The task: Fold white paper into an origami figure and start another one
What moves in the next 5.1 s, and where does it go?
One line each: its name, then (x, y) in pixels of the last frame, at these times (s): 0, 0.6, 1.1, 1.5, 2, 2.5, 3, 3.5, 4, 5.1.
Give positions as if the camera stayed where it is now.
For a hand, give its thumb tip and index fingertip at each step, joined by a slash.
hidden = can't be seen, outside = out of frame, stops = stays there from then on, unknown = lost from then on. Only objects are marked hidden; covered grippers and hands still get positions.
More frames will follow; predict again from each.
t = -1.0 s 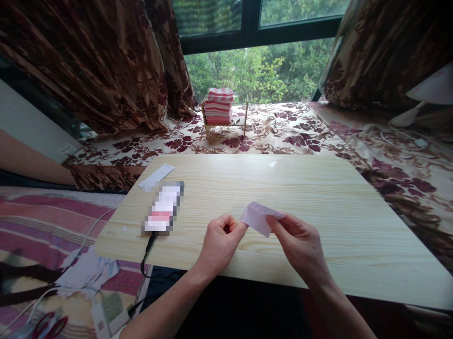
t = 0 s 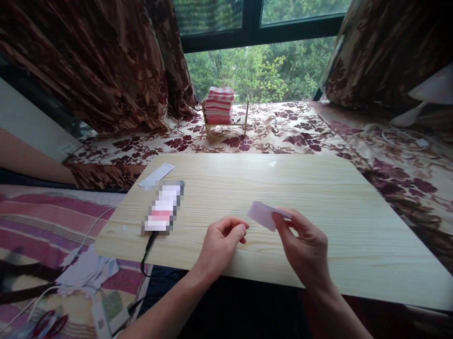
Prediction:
white printed paper slip: (263, 216) (260, 215) (259, 214) (260, 212) (263, 206) (257, 212) (264, 210) (302, 244) (275, 230) (268, 235)
left hand: (247, 226)/(252, 229) (256, 225)/(259, 226) (258, 219)/(256, 219) (255, 221)/(250, 217) (254, 222)/(252, 217) (256, 220)/(254, 219) (251, 232)/(250, 230) (245, 205)/(262, 222) (268, 223)/(265, 229) (262, 213)/(263, 226)
right hand: (274, 216)/(269, 212) (271, 219)/(267, 215) (268, 219)/(262, 216) (267, 218)/(260, 216) (270, 213)/(264, 213) (267, 215)/(261, 217) (283, 199)/(280, 199) (297, 220)/(299, 223) (285, 207)/(274, 202) (274, 219)/(264, 212)

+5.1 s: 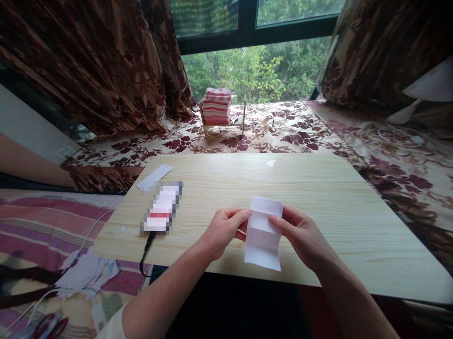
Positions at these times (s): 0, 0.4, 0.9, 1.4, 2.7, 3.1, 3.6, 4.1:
white printed paper slip: (263, 233) (259, 239) (247, 237) (246, 244) stops
left hand: (257, 211)/(259, 223) (255, 219)/(257, 231) (239, 221)/(244, 225) (243, 232)/(248, 227) (242, 234)/(245, 232) stops
right hand: (269, 216)/(260, 210) (263, 214)/(258, 212) (256, 221)/(254, 224) (252, 223)/(249, 226) (258, 234)/(254, 234) (257, 239)/(252, 237) (259, 241)/(252, 238) (260, 243)/(251, 239)

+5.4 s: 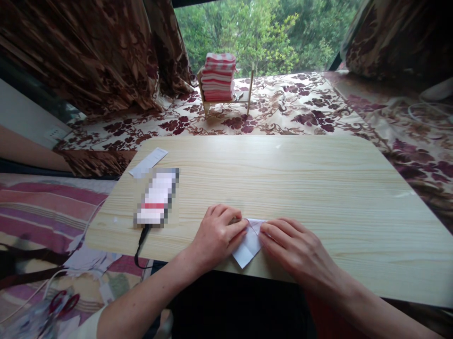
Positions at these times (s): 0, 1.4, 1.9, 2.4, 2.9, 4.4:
right hand: (267, 243)/(260, 240) (273, 245)/(263, 240) (282, 241)/(273, 232) (268, 239)/(262, 237) (270, 240)/(262, 237) (287, 243)/(275, 231)

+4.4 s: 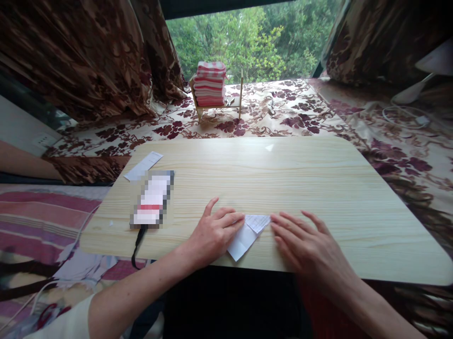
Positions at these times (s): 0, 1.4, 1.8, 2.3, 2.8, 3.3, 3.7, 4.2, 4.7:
white printed paper slip: (247, 234) (268, 235) (264, 238) (261, 232) (260, 240) (258, 240) (262, 238) stops
left hand: (239, 228)/(247, 224) (254, 219)/(248, 233) (251, 222)/(247, 237) (251, 213)/(247, 229) (248, 212)/(243, 228) (247, 211)/(246, 225) (251, 217)/(255, 222) (257, 213)/(255, 223) (254, 213)/(247, 227)
right hand: (275, 233)/(264, 224) (264, 209)/(259, 216) (258, 203)/(258, 213) (256, 215)/(249, 215) (255, 216)/(247, 210) (258, 218)/(243, 212) (262, 215)/(245, 208) (261, 215)/(249, 205) (260, 214)/(251, 208)

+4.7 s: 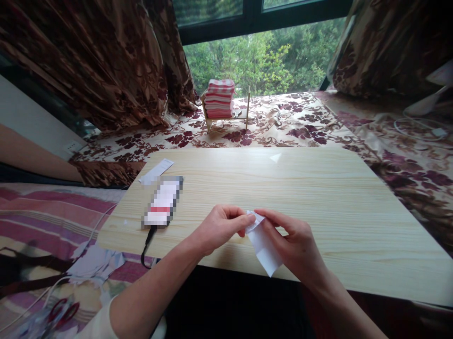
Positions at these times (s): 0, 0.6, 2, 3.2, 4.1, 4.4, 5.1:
white printed paper slip: (263, 243) (264, 244) (251, 235) (252, 236) (258, 235) (261, 230) (262, 243)
left hand: (256, 218)/(249, 231) (253, 217)/(243, 233) (257, 230)/(263, 237) (254, 233)/(258, 230) (255, 233)/(260, 241) (255, 232)/(260, 241) (253, 226)/(252, 231)
right hand: (262, 220)/(253, 214) (272, 208)/(263, 216) (268, 227)/(260, 226) (269, 231)/(268, 237) (269, 231)/(267, 234) (265, 231)/(264, 228) (275, 214)/(267, 231)

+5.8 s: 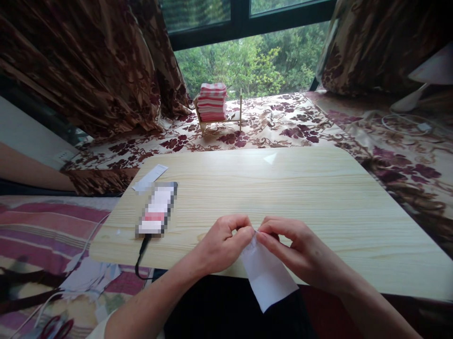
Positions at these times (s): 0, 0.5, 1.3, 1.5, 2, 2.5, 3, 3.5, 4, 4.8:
white printed paper slip: (266, 271) (268, 271) (264, 268) (261, 267) (256, 215) (241, 207) (245, 233) (245, 238) (241, 244) (242, 245)
left hand: (253, 228)/(245, 244) (253, 231)/(251, 244) (241, 240)/(239, 251) (232, 238)/(229, 248) (234, 218)/(234, 228) (234, 227)/(227, 240) (230, 238)/(227, 247) (235, 246)/(240, 241) stops
right hand: (258, 234)/(264, 253) (259, 234)/(263, 254) (249, 237)/(257, 251) (255, 232)/(262, 247) (244, 221)/(247, 234) (266, 213)/(267, 225) (255, 226)/(256, 234) (249, 231)/(253, 236) (250, 239)/(242, 239) (253, 244)/(244, 242)

